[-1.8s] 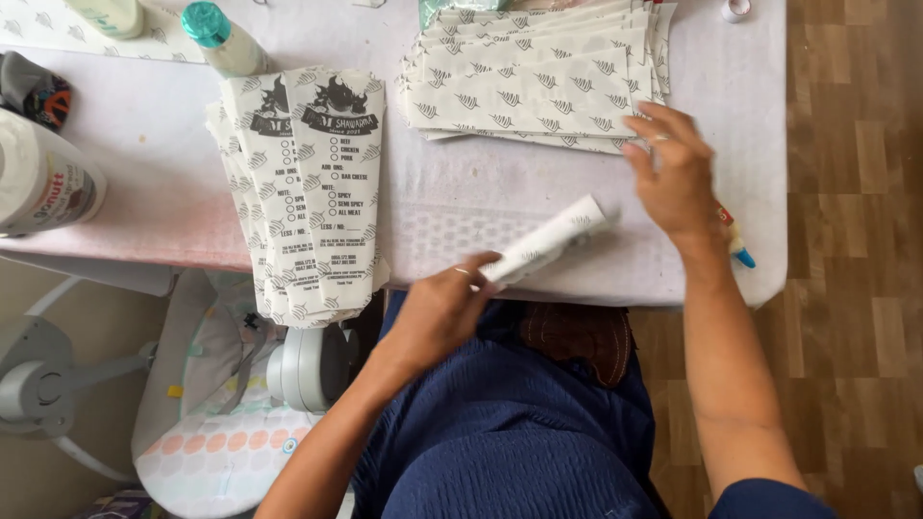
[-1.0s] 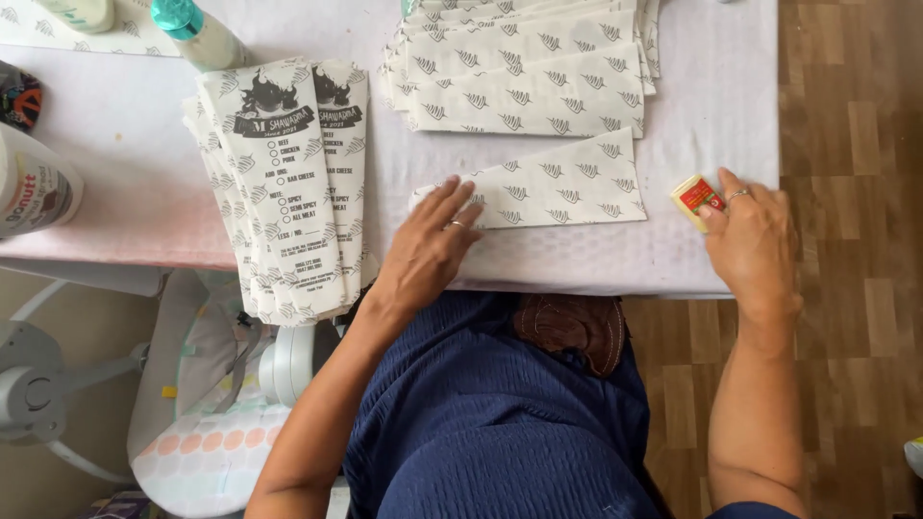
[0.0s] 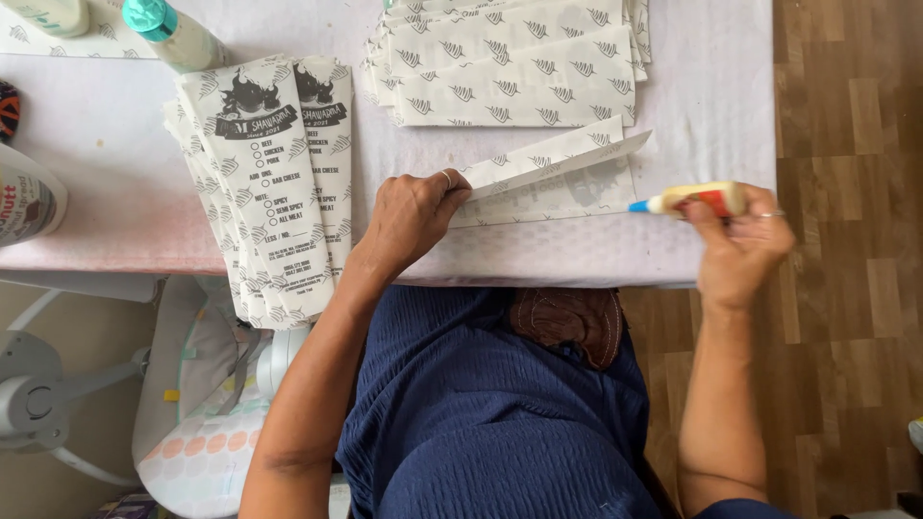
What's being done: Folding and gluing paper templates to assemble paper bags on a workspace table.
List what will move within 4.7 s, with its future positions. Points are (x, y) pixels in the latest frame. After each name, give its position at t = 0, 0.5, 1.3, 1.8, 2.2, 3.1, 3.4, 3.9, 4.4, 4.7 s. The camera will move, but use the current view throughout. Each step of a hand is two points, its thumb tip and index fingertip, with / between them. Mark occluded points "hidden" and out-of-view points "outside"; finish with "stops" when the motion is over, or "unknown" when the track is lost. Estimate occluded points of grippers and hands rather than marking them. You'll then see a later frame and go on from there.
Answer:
glue bottle with blue tip: (695, 202) (658, 202) (463, 206) (688, 181) (693, 204) stops
printed white paper bag: (531, 180) (532, 179) (535, 177) (525, 181) (522, 180) (519, 185) (518, 196) (511, 220) (510, 217) (484, 245)
left hand: (463, 190)/(455, 193) (462, 186)/(457, 189) (457, 189)/(459, 187) (470, 225)/(474, 215) (469, 225)/(476, 221) (468, 255)/(444, 219) (514, 270)/(497, 212) (459, 245)/(446, 209) (515, 277)/(514, 225) (441, 263)/(431, 224)
right hand: (692, 201)/(721, 197) (656, 200)/(681, 197) (475, 207)/(489, 193) (666, 178)/(660, 171) (596, 211)/(591, 208) (581, 230)/(612, 191) (473, 257)/(477, 178) (537, 239)/(568, 163) (551, 218)/(596, 133) (572, 139)/(563, 86)

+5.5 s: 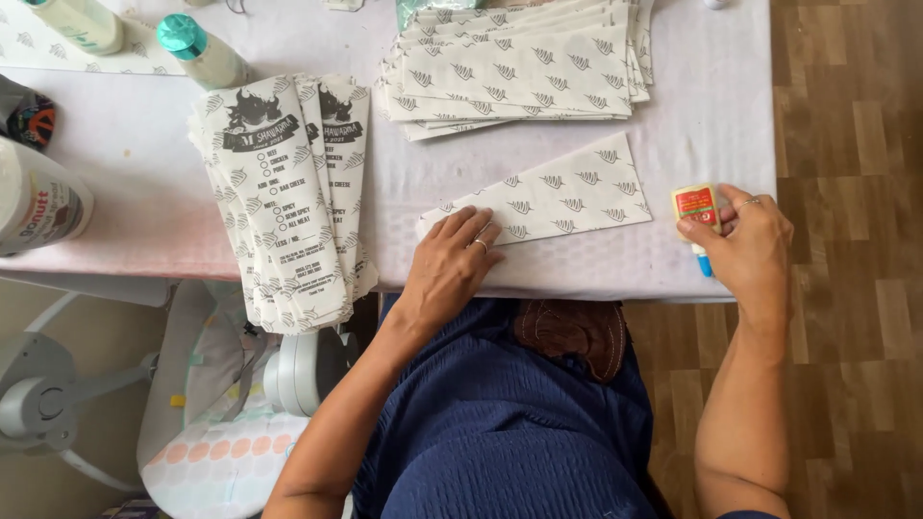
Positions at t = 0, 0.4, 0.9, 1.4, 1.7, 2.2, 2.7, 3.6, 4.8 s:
glue bottle with blue tip: (697, 219) (687, 216) (581, 228) (715, 220) (663, 218) (492, 237) (672, 212) (705, 218) (705, 218)
left hand: (501, 250)/(497, 224) (498, 241)/(499, 223) (481, 211)/(477, 216) (483, 208)/(472, 213) (481, 204)/(472, 209) (474, 195)/(473, 199) (477, 259)/(491, 236) (458, 278)/(467, 246) (544, 301)/(539, 228)
right hand: (683, 224)/(722, 188) (689, 223)/(714, 202) (569, 232)/(589, 217) (711, 215)/(741, 218) (662, 214)/(692, 208) (490, 237)/(505, 226) (683, 193)/(718, 178) (596, 268)/(639, 211) (595, 163)/(613, 131)

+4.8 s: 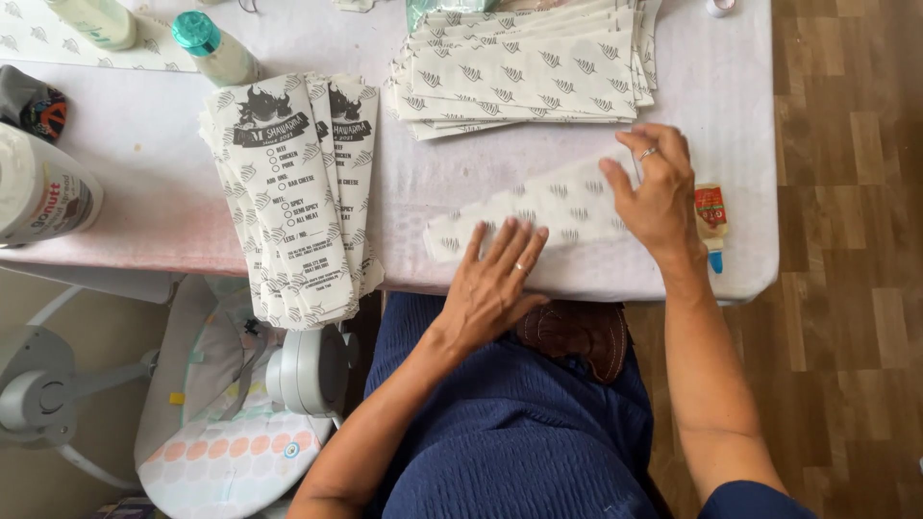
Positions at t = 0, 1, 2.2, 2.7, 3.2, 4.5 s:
glue bottle with blue tip: (710, 221) (708, 209) (734, 213) (661, 209) (494, 230) (715, 236)
printed white paper bag: (537, 213) (292, 190) stops
printed white paper bag: (522, 81) (549, 188) (552, 192) (548, 189) (549, 185) (542, 194)
left hand: (550, 301)/(546, 228) (485, 224)/(492, 198) (486, 205)/(482, 206) (484, 201)/(480, 200) (482, 194)/(480, 194) (473, 282)/(464, 229)
right hand: (601, 166)/(619, 134) (703, 212)/(740, 176) (729, 202)/(764, 200) (655, 205)/(682, 199) (488, 232)/(503, 224) (603, 256)/(642, 193)

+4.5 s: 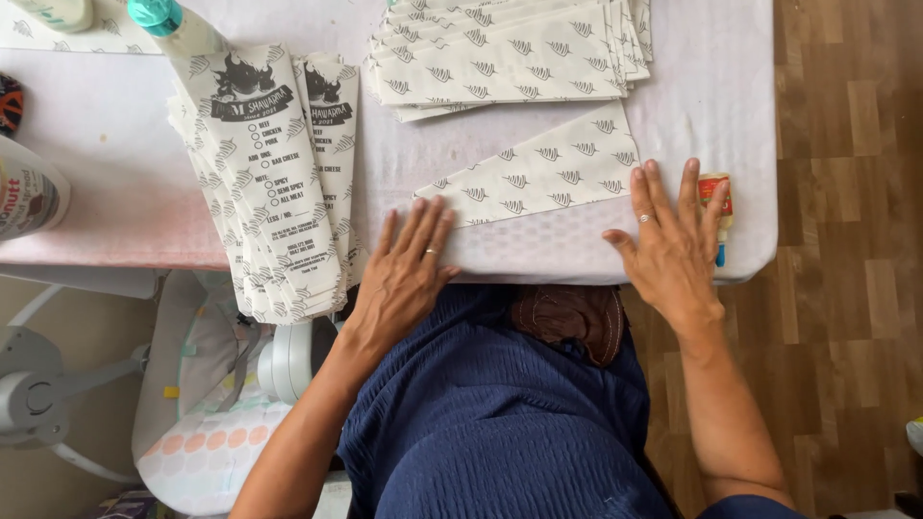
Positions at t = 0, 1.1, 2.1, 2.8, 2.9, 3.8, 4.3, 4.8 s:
glue bottle with blue tip: (717, 211) (717, 211) (721, 201) (590, 207) (635, 199) (579, 202) (492, 207) (565, 261)
printed white paper bag: (534, 173) (520, 227) (286, 184) stops
printed white paper bag: (502, 63) (502, 63) (553, 178) (542, 177) (538, 174) (534, 175) (544, 168) (543, 175)
left hand: (463, 267)/(453, 212) (495, 275)/(523, 247) (488, 218)/(490, 182) (477, 194)/(473, 194) (478, 194)/(473, 194) (472, 182)/(468, 183) (476, 190)/(471, 189) (478, 246)/(499, 222)
right hand: (598, 237)/(637, 170) (584, 105)/(562, 93) (717, 185)/(739, 185) (578, 212)/(601, 195) (619, 203)/(648, 186) (571, 205)/(595, 189) (496, 212)/(513, 196) (571, 243)/(570, 201)

